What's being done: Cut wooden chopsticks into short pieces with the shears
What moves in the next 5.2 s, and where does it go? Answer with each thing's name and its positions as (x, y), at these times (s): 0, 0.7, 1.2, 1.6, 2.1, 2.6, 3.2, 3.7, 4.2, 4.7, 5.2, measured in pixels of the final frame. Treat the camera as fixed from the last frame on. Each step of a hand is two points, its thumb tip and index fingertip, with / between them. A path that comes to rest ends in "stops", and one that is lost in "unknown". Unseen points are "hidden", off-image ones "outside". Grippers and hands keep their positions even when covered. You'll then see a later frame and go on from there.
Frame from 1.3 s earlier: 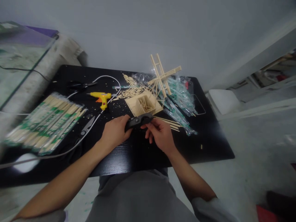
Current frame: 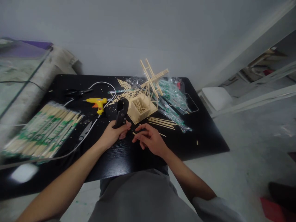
black pruning shears: (121, 115) (125, 118) (125, 117) (125, 118) (121, 114) (121, 113) (106, 155) (9, 178) outside outside (98, 167)
single wooden chopstick: (143, 141) (141, 140) (141, 138) (141, 138) (147, 130) (151, 128) (153, 128) (150, 132) (151, 131) (158, 137) (158, 137)
pair of wooden chopsticks: hidden hidden hidden hidden hidden hidden hidden hidden hidden (32, 148) (120, 173)
clear and green plastic chopstick wrapper: hidden hidden hidden hidden hidden hidden hidden hidden hidden (31, 155) (117, 175)
left hand: (133, 124)/(127, 130) (137, 133)/(131, 134) (138, 131)/(133, 133) (138, 132)/(134, 134) (132, 124)/(129, 125) (131, 123)/(129, 127) (108, 156)/(105, 157) (28, 168)/(30, 167) unknown
right hand: (135, 135)/(138, 132) (135, 136)/(139, 137) (137, 135)/(141, 137) (137, 135)/(140, 136) (149, 131)/(148, 132) (153, 128)/(151, 129) (155, 129)/(153, 130) (152, 131)/(150, 133) (154, 132)/(150, 133) (151, 135)/(147, 137) (127, 161)/(120, 158)

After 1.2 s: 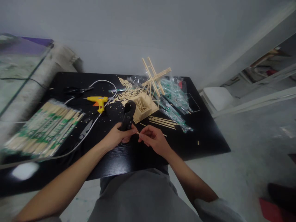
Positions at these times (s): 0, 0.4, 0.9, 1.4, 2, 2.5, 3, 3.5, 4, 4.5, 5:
black pruning shears: (128, 117) (127, 118) (123, 113) (123, 112) (107, 155) (9, 176) outside outside (99, 167) (120, 133) (115, 137)
single wooden chopstick: (142, 138) (142, 138) (148, 130) (152, 128) (154, 128) (151, 132) (152, 131) (159, 136) (159, 136) (159, 136) hidden
pair of wooden chopsticks: hidden hidden hidden hidden hidden hidden hidden (33, 145) (121, 173) (149, 142) (152, 147)
clear and green plastic chopstick wrapper: hidden hidden hidden hidden hidden hidden hidden (31, 153) (118, 174) (148, 149) (153, 152)
left hand: (139, 131)/(134, 132) (139, 131)/(135, 133) (133, 123)/(129, 124) (132, 122)/(130, 126) (108, 155)/(105, 156) (28, 166)/(31, 165) unknown
right hand: (138, 135)/(142, 136) (138, 135)/(141, 135) (150, 130)/(149, 131) (154, 127)/(152, 129) (156, 129)/(154, 130) (152, 131)/(150, 132) (155, 132)/(150, 133) (152, 135)/(148, 137) (128, 160)/(121, 157) (149, 128)/(145, 130) (148, 128)/(144, 130)

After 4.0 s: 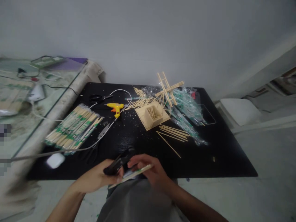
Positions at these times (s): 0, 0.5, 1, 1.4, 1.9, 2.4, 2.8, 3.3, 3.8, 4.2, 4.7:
black pruning shears: (119, 163) (136, 138) (130, 142) (130, 144) stops
black-handled scissors with silver blades: (99, 138) (99, 138) (99, 138) (99, 138) (97, 142) (109, 146) (122, 149) (128, 152) (128, 153) (121, 136) (119, 133)
pair of wooden chopsticks: (131, 176) (159, 150) (162, 156) (164, 154) (162, 152) (165, 154) (165, 160) (165, 162) (165, 162) (162, 160) (164, 137)
clear and green plastic chopstick wrapper: (128, 178) (158, 157) (163, 161) (165, 161) (164, 161) (169, 161) (169, 168) (169, 170) (169, 171) (166, 169) (161, 141)
left hand: (124, 179)/(119, 180) (137, 144)/(133, 143) (131, 147)/(126, 134) (100, 152)/(98, 152) (87, 156)/(84, 159) unknown
right hand: (139, 164)/(132, 161) (161, 136)/(156, 138) (160, 136)/(155, 137) (158, 138)/(155, 134) (159, 136)/(156, 136) (156, 139)/(157, 135) (155, 144)/(150, 136) (154, 147)/(148, 134) (154, 148)/(148, 134) (153, 147)/(151, 137) (161, 138)/(164, 136)

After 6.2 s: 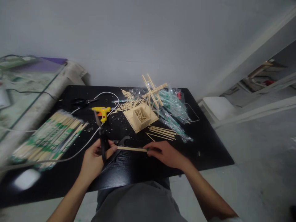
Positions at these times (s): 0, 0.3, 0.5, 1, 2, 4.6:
black-handled scissors with silver blades: (102, 136) (90, 134) (105, 137) (111, 138) (74, 150) (103, 175)
pair of wooden chopsticks: (134, 149) (128, 145) (135, 152) (147, 155) (144, 151) (137, 140)
clear and green plastic chopstick wrapper: (147, 150) (179, 124) hidden hidden hidden hidden
left hand: (116, 146)/(111, 145) (108, 144)/(103, 143) (117, 147)/(112, 146) (115, 151)/(111, 151) (60, 158)/(59, 156) (110, 179)/(100, 182)
right hand: (149, 152)/(144, 150) (175, 121)/(175, 117) (152, 135)/(150, 129) (144, 154)/(143, 155) (144, 149)/(142, 144) (160, 132)/(156, 129)

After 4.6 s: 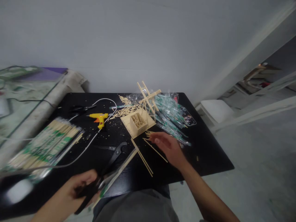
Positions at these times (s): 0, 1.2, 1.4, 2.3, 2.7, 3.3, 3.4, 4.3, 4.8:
black-handled scissors with silver blades: (99, 184) (116, 140) (108, 140) (106, 136) (115, 140) (117, 142) (116, 141) (111, 152) (107, 159)
pair of wooden chopsticks: (118, 175) (126, 154) (127, 155) (133, 163) (141, 172) (140, 169) (141, 171) (143, 162) (149, 161)
clear and green plastic chopstick wrapper: (110, 184) (127, 155) (129, 157) (135, 166) (146, 180) (146, 177) (146, 178) (144, 164) (150, 163)
left hand: (105, 188)/(95, 192) (127, 151)/(117, 149) (123, 148)/(115, 147) (123, 151)/(117, 149) (120, 148)/(114, 147) (115, 149)/(113, 146) (121, 147)/(113, 146) unknown
right hand: (156, 137)/(153, 134) (126, 157)/(121, 159) (127, 156)/(122, 161) (129, 162)/(125, 168) (129, 155)/(124, 166) (130, 152)/(124, 160) (129, 154)/(124, 161) (135, 151)/(137, 150) (140, 146)/(139, 145)

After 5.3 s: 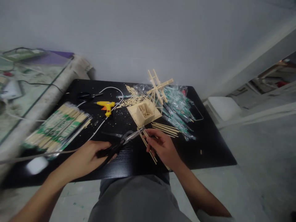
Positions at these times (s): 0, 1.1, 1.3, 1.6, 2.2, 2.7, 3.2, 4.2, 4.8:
black-handled scissors with silver blades: (121, 143) (84, 146) (79, 147) (84, 143) (84, 143) (84, 143) (84, 143) (84, 143) hidden
pair of wooden chopsticks: (156, 150) (142, 138) (142, 137) (141, 137) (139, 138) (140, 136) (138, 140) (138, 139) (117, 132)
clear and green plastic chopstick wrapper: (157, 152) (140, 142) (140, 142) (140, 142) (139, 143) (139, 144) (139, 145) (139, 145) (138, 140)
right hand: (146, 138)/(144, 132) (142, 137)/(144, 135) (142, 135)/(144, 128) (144, 135)/(142, 126) (140, 137)/(140, 134) (139, 138)/(141, 125) (139, 141)/(137, 131) (138, 140)/(136, 138) (146, 143)/(143, 144)

